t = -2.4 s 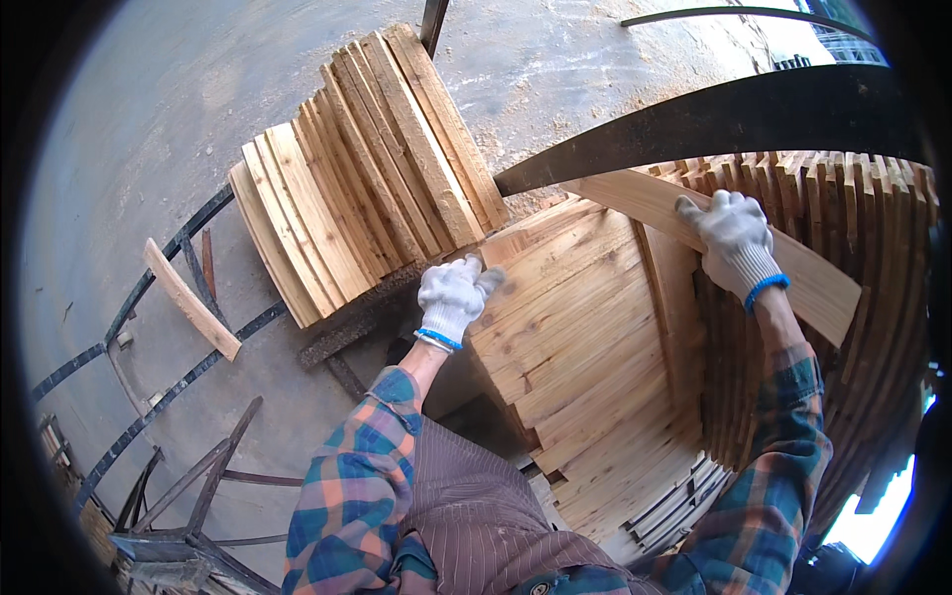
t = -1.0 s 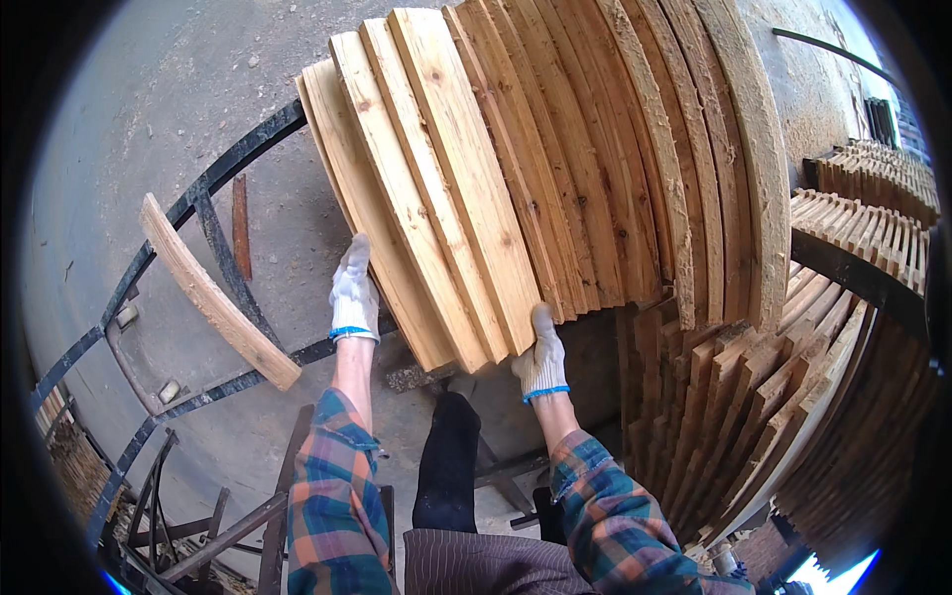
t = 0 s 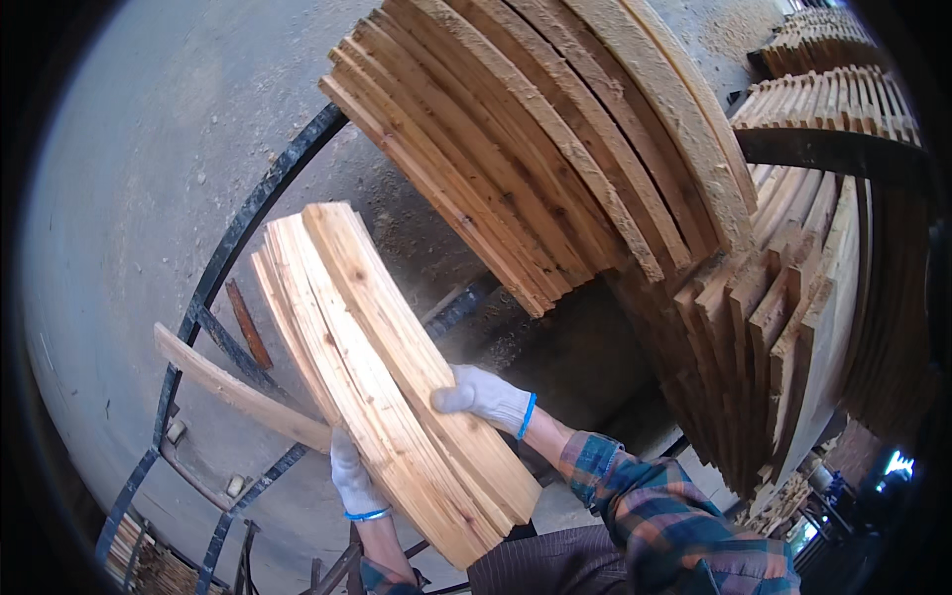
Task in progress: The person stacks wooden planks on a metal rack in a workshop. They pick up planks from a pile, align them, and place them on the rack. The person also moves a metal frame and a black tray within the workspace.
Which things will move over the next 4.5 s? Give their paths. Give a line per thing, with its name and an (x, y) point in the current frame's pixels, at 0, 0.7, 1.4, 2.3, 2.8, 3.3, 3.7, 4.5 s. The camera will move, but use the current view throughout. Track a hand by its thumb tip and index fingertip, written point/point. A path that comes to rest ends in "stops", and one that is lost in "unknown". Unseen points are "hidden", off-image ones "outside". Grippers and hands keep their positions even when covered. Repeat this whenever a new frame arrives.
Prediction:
bundle of pale wooden planks: (394, 379) (884, 396) (821, 337) (812, 320) (817, 342) (827, 339) (827, 344) (843, 372)
single wooden plank: hidden hidden (814, 485) (810, 474) (738, 513) (757, 528) (787, 489) (792, 483)
single wooden plank: hidden hidden hidden hidden (748, 521) (767, 526) (790, 486) (839, 393)
left hand: (334, 435)/(356, 404) (881, 459)/(875, 393) (823, 382)/(853, 343) (810, 363)/(840, 333) (813, 376)/(838, 345) (815, 377)/(840, 344) (813, 379)/(838, 346) (809, 390)/(835, 352)
right hand: (434, 403)/(411, 379) (857, 462)/(851, 402) (793, 494)/(789, 479) (796, 464)/(806, 460) (731, 508)/(722, 502) (742, 520)/(740, 515) (766, 488)/(783, 466) (823, 398)/(838, 374)

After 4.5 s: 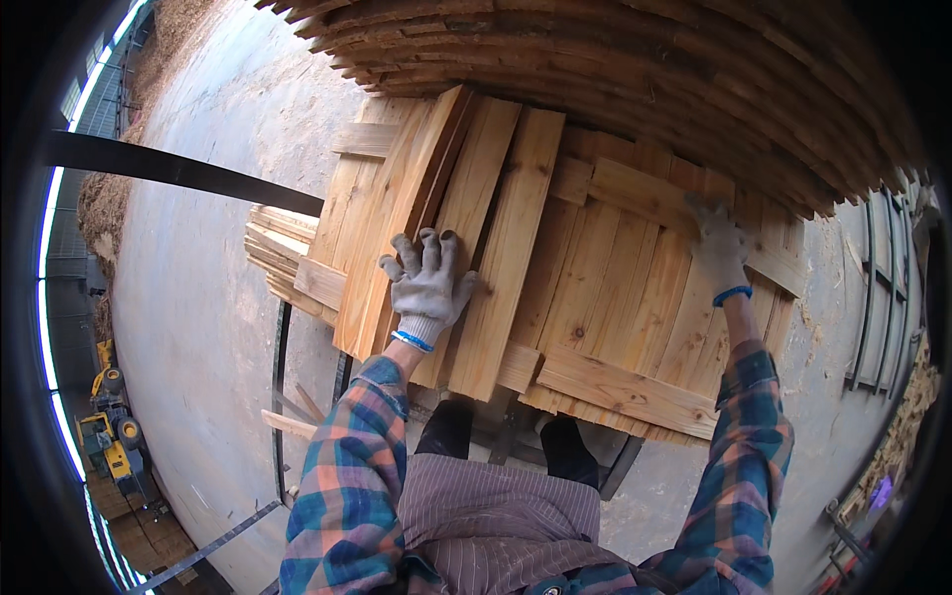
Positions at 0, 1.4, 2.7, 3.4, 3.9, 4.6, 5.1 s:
bundle of pale wooden planks: (454, 238) (459, 236) (420, 225) (427, 219) (421, 220) (409, 217) (409, 217)
single wooden plank: (699, 220) (733, 224) stops
bundle of rough wooden planks: hidden (300, 233) (300, 233) (300, 233) (300, 233) (305, 245) (292, 273)
left hand: (469, 278)/(441, 233) (455, 292)/(451, 245) (342, 201)/(343, 201) (342, 198)/(344, 198) (329, 200)/(329, 199) (311, 270)/(336, 271) (287, 304)/(300, 305)
right hand: (685, 248)/(687, 200) (579, 280)/(584, 266) (565, 249)/(569, 241) (558, 244)/(577, 236) (561, 227)/(582, 213) (311, 211)/(331, 200) (306, 256)/(319, 253)

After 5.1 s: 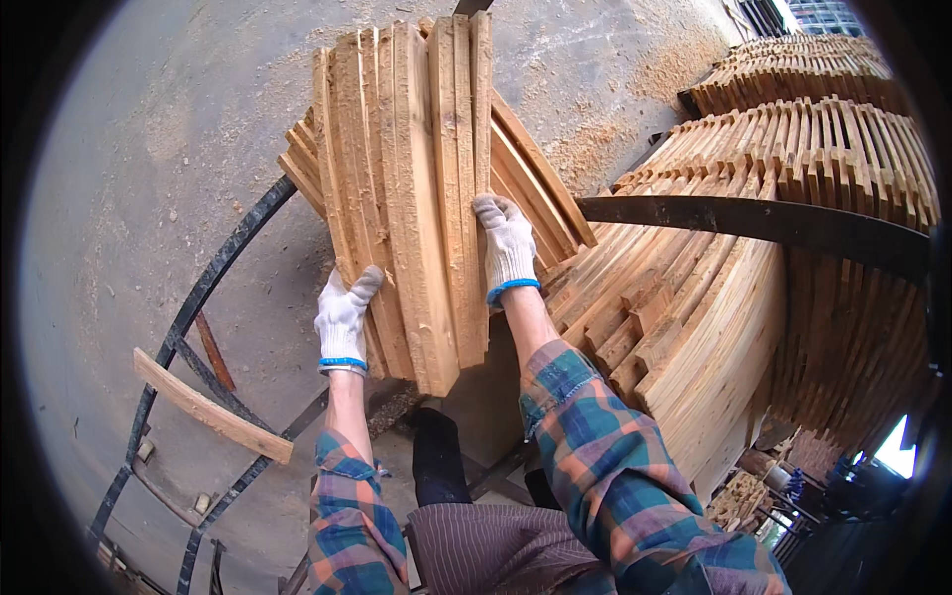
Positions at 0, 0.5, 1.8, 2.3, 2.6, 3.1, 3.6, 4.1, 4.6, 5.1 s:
bundle of rough wooden planks: (409, 201) (379, 215) (348, 320) (440, 475) (634, 541) (750, 449) (728, 439) (729, 432) stops
left hand: (369, 262)/(358, 256) (353, 281)/(345, 270) (316, 356)/(323, 342) (402, 524)/(392, 482) outside/(523, 583) (716, 469)/(731, 437) (717, 421)/(710, 392) (722, 421)/(742, 395) (704, 424)/(717, 392) (665, 479)/(651, 479)
right hand: (469, 197)/(477, 200) (431, 260)/(452, 222) (380, 356)/(373, 335) (486, 493)/(438, 468) (647, 562)/(579, 538) (736, 467)/(729, 457) (721, 470)/(715, 463) (719, 455)/(711, 444) (721, 441)/(721, 437) (725, 437)/(715, 428)

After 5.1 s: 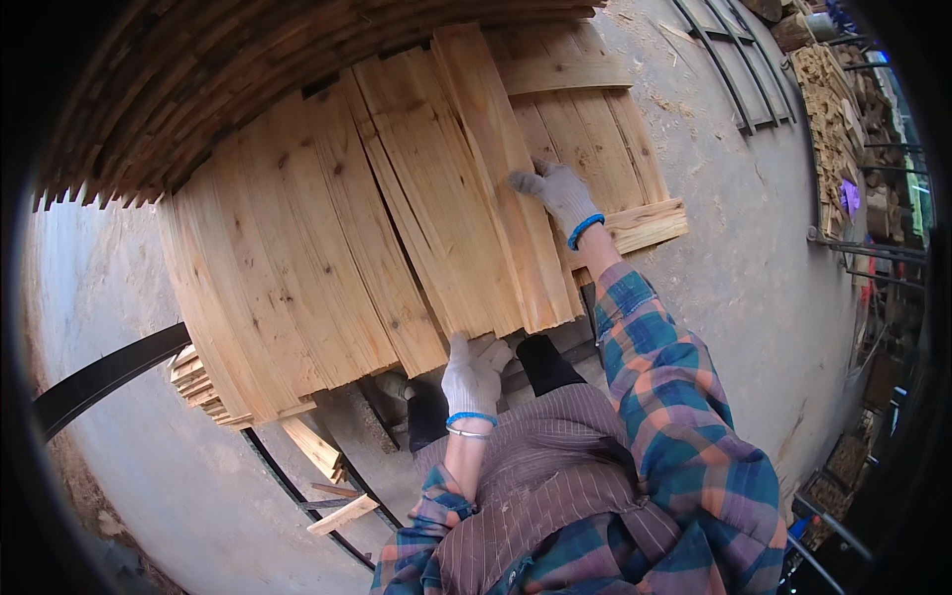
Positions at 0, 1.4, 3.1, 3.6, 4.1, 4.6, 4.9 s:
small bundle of wooden planks: (312, 446) (312, 446) (312, 446) (312, 446) (312, 446) (309, 436) (343, 463)
single wooden plank: hidden (533, 196) (245, 167) stops
single wooden plank: hidden (550, 191) (314, 379) (312, 358) (307, 346) stops
left hand: (458, 339)/(480, 334) (466, 364)/(473, 351) (270, 392)/(283, 353) (365, 458)/(365, 447) (320, 471)/(324, 479) (324, 448)/(333, 452) (370, 479)/(383, 472)
right hand: (512, 179)/(529, 166) (528, 240)/(536, 165) (358, 416)/(302, 363) (346, 380)/(308, 359) (340, 450)/(311, 418) (322, 440)/(333, 433) (350, 477)/(369, 459)

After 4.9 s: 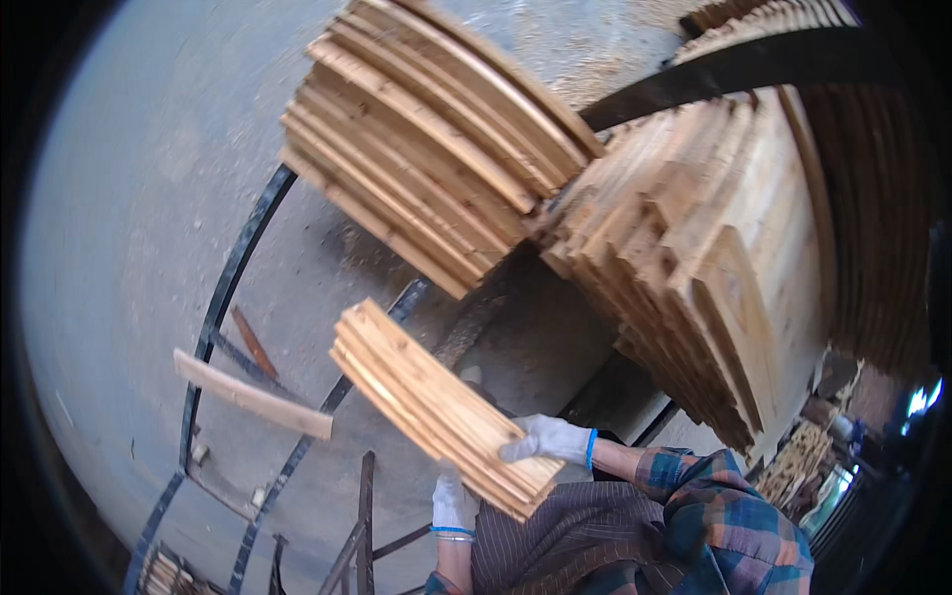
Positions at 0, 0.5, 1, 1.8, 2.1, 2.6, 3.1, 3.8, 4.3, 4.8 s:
small bundle of wooden planks: (439, 409) (718, 500) (791, 418) (785, 391) (770, 379) (773, 381) (743, 368) hidden hidden hidden
bundle of rough wooden planks: (461, 89) (461, 89) (461, 89) (461, 89) (461, 89) (461, 89) (461, 89) (461, 89) (424, 87) (440, 87)
left hand: (449, 455)/(438, 444) (723, 453)/(707, 431) (786, 421)/(795, 398) (780, 408)/(792, 382) (761, 384)/(778, 357) (757, 389)/(776, 359) (771, 400)/(784, 369) (401, 342)/(368, 334) (510, 182)/(465, 185) (485, 167)/(467, 175)
right hand: (492, 458)/(488, 437) (684, 536)/(694, 455) (796, 430)/(788, 420) (792, 402)/(788, 393) (793, 398)/(786, 388) (781, 401)/(794, 393) (780, 407)/(787, 398) (524, 320)/(532, 280) (529, 64)/(544, 66) (522, 78)/(541, 94)

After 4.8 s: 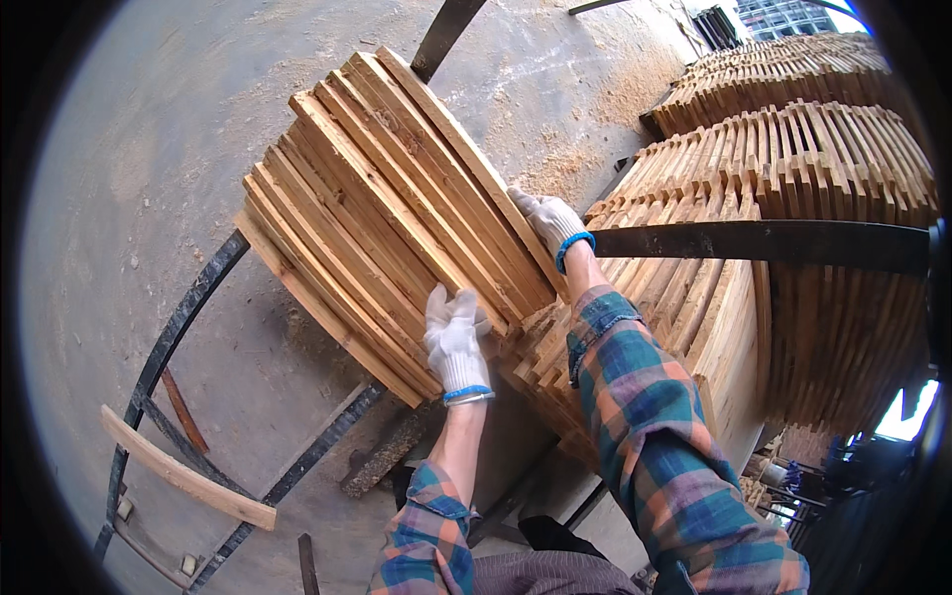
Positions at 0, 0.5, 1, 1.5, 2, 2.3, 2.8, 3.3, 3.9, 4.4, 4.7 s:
bundle of rough wooden planks: (424, 186) (417, 187) (367, 207) (468, 473) (806, 456) (744, 419) (730, 400) (723, 392) (728, 392) (740, 401) (747, 409)
single wooden plank: hidden hidden hidden hidden hidden (721, 423) (658, 543) (679, 528) (748, 408) stops
single wooden plank: hidden hidden hidden hidden hidden hidden hidden hidden hidden (740, 409) (756, 458)
left hand: (461, 286)/(434, 286) (480, 269)/(446, 290) (327, 269)/(331, 256) (455, 534)/(419, 501) (738, 550)/(712, 507) (729, 440)/(725, 392) (729, 424)/(723, 381) (721, 420)/(715, 374) (722, 440)/(711, 398) stops
right hand: (504, 187)/(514, 203) (498, 183)/(514, 198) (421, 191)/(407, 208) (495, 450)/(447, 447) (801, 487)/(780, 419) (747, 406)/(726, 395) (671, 532)/(657, 536) (694, 516)/(677, 521) (740, 420)/(751, 396) (735, 397)/(707, 382) (730, 487)/(743, 453)

